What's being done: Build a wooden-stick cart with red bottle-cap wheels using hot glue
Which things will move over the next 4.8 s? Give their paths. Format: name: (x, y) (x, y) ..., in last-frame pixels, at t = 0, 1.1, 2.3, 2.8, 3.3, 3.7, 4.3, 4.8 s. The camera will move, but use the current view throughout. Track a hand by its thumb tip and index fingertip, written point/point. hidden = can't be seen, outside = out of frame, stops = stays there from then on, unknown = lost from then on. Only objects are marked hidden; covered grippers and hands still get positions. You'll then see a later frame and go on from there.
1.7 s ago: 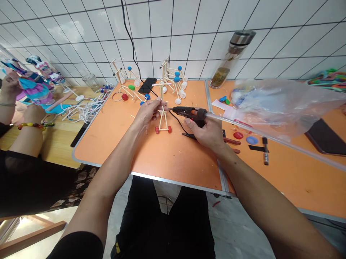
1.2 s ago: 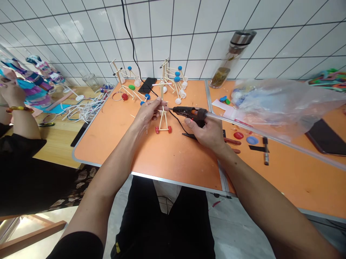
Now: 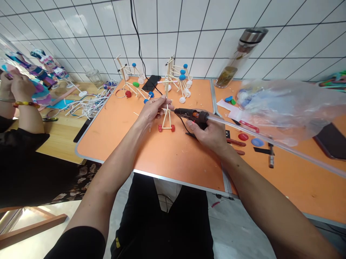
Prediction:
black hot glue gun: (192, 115) (193, 115) (199, 108) (207, 108) (207, 110) (207, 111) (200, 111) (207, 114)
right hand: (186, 121)/(186, 119) (187, 120)/(186, 119) (193, 114)/(193, 110) (200, 114)/(212, 107) (203, 113)/(208, 111) (207, 114)/(210, 117) (200, 115)/(200, 109) (175, 124)/(173, 119)

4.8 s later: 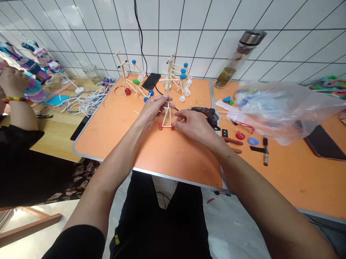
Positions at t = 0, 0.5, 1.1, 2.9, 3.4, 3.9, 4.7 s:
right hand: (175, 123)/(173, 118) (171, 123)/(170, 116) (172, 124)/(172, 115) (211, 90)/(208, 88) (224, 93)/(219, 92) (222, 104)/(216, 99) (220, 110)/(210, 107)

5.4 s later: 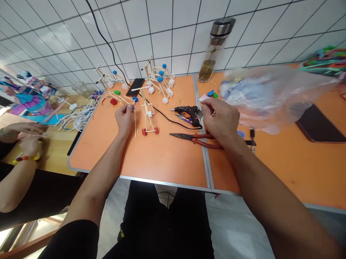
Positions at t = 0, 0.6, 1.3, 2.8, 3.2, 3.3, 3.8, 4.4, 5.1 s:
black hot glue gun: (188, 112) (187, 110) (191, 102) (184, 102) (182, 105) (181, 105) (179, 107) stops
left hand: (130, 104)/(134, 108) (131, 102)/(133, 108) (132, 102)/(135, 110) (125, 101)/(128, 104) (128, 102)/(132, 105) stops
right hand: (205, 106)/(199, 104) (193, 118)/(198, 114) (196, 115)/(200, 108) (180, 110)/(189, 112) (181, 109)/(188, 114) (181, 109)/(189, 115) (178, 110)/(187, 117) (177, 112)/(184, 116) (177, 111)/(183, 116)

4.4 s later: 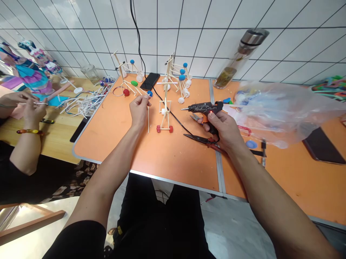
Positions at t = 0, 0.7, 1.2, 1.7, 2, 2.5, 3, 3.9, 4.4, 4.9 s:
thin wooden stick: (149, 119) (149, 119) (148, 121) (148, 107) (149, 106) (150, 106) (150, 106) (150, 106) (150, 106) (141, 115)
left hand: (147, 95)/(150, 101) (147, 95)/(151, 101) (149, 110)/(148, 109) (143, 112)/(146, 112) (143, 110)/(147, 110) (148, 110)/(149, 111) stops

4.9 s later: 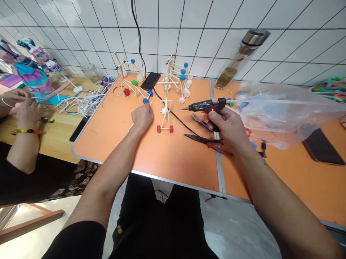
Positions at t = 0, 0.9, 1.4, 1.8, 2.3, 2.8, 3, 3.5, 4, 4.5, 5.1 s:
black hot glue gun: (208, 106) (194, 96) stops
right hand: (204, 110)/(207, 115) (190, 101)/(193, 106) (187, 102)/(191, 108) (188, 103)/(193, 110) (189, 104)/(194, 110) (187, 103)/(194, 108) (187, 103)/(195, 109) (190, 103)/(193, 109) (187, 103)/(195, 109) stops

